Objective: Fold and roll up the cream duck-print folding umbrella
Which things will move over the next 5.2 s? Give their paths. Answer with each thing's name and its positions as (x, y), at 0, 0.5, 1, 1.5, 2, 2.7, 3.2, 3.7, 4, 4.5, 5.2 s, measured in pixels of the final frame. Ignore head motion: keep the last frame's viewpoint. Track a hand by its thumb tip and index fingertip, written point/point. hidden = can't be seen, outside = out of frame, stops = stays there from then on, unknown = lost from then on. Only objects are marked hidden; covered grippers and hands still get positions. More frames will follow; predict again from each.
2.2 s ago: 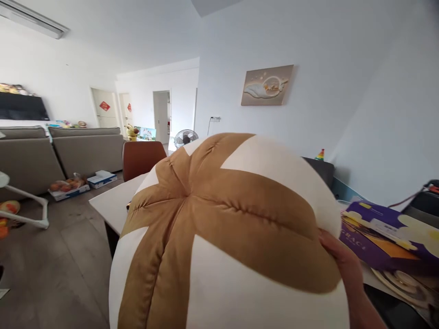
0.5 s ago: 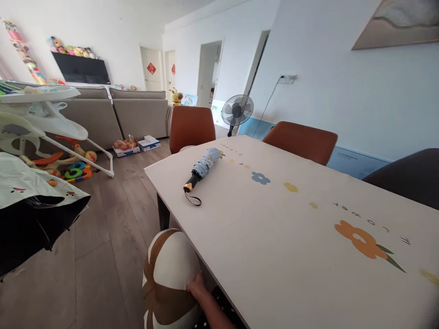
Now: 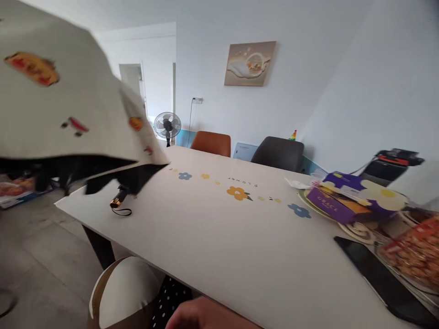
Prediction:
cream duck-print folding umbrella: hidden (205, 141) (228, 189) (235, 189) (246, 189) (237, 185) (236, 186) (235, 187) (235, 188) (233, 187) (253, 183)

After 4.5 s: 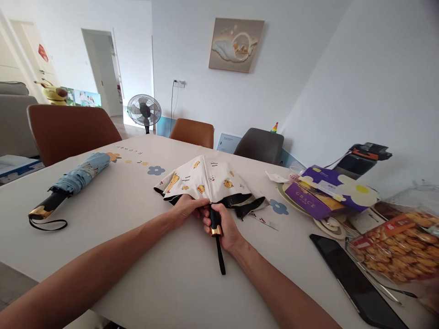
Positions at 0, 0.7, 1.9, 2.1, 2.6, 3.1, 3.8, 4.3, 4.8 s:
cream duck-print folding umbrella: (208, 186) (230, 180) (227, 184) (221, 185) (224, 189) (215, 186) (229, 175) (207, 184) (213, 192)
left hand: (211, 198)/(207, 208) (202, 190)/(198, 203) (190, 171)/(200, 160) (170, 171)/(176, 164) (183, 188)/(191, 173) (203, 196)/(214, 194) (203, 185)/(204, 180) (190, 185)/(191, 195) (195, 190)/(190, 191)
right hand: (210, 204)/(208, 210) (211, 199)/(210, 208) (207, 202)/(206, 208) (206, 202)/(206, 209) (206, 203)/(207, 211) (204, 205)/(206, 214) (207, 204)/(207, 208) (195, 220)/(196, 225) (193, 216)/(193, 219)

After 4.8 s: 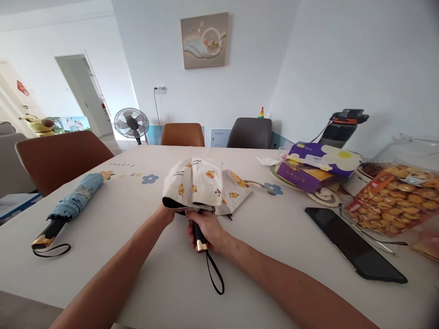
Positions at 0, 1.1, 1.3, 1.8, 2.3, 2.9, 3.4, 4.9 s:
cream duck-print folding umbrella: (203, 188) (215, 188) (214, 188) (210, 188) (207, 187) (208, 188) (207, 182) (215, 183)
left hand: (185, 190)/(181, 191) (184, 198)/(194, 183) (175, 184)/(181, 176) (163, 184)/(170, 174) (157, 188)/(165, 177) (160, 192)/(167, 182) (155, 180)/(162, 171) (205, 186)/(204, 188)
right hand: (187, 215)/(188, 217) (194, 209)/(194, 212) (193, 210)/(195, 213) (193, 210)/(195, 213) (194, 208)/(196, 214) (208, 193)/(201, 203) (198, 206)/(201, 215) (193, 212)/(196, 220)

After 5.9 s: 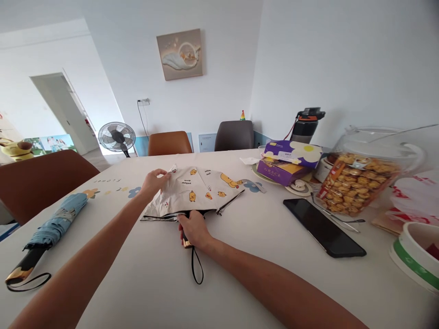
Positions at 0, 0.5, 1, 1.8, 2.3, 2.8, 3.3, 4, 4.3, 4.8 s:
cream duck-print folding umbrella: (193, 192) (192, 191) (194, 191) (191, 188) (191, 203) (190, 203) (192, 203) (191, 194) (186, 188) (193, 203)
left hand: (172, 172)/(168, 175) (147, 183)/(147, 182) (196, 204)/(210, 192) (174, 184)/(172, 190) (181, 196)/(179, 198) (175, 201)/(176, 198) (180, 199)/(181, 199) unknown
right hand: (178, 217)/(181, 222) (179, 216)/(181, 223) (178, 217)/(181, 219) (194, 223)/(193, 219) (190, 239)/(188, 239) (183, 240)/(185, 233) (189, 211)/(183, 228) (195, 203)/(199, 213) (203, 195)/(207, 206) (197, 215)/(200, 220)

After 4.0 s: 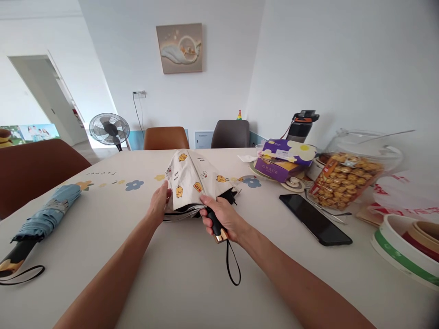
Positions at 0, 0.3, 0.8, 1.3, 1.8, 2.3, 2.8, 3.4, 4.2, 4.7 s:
cream duck-print folding umbrella: (196, 186) (191, 180) (195, 196) (198, 198) (200, 200) (199, 192) (200, 196) (197, 196) (194, 196) (207, 170)
right hand: (200, 195)/(204, 204) (210, 187)/(213, 198) (199, 208)/(202, 212) (197, 211)/(200, 218) (198, 213)/(198, 213) (197, 211)/(200, 213) (197, 214)/(200, 215) (197, 213)/(199, 212) (202, 202)/(203, 209) (203, 202)/(204, 201)

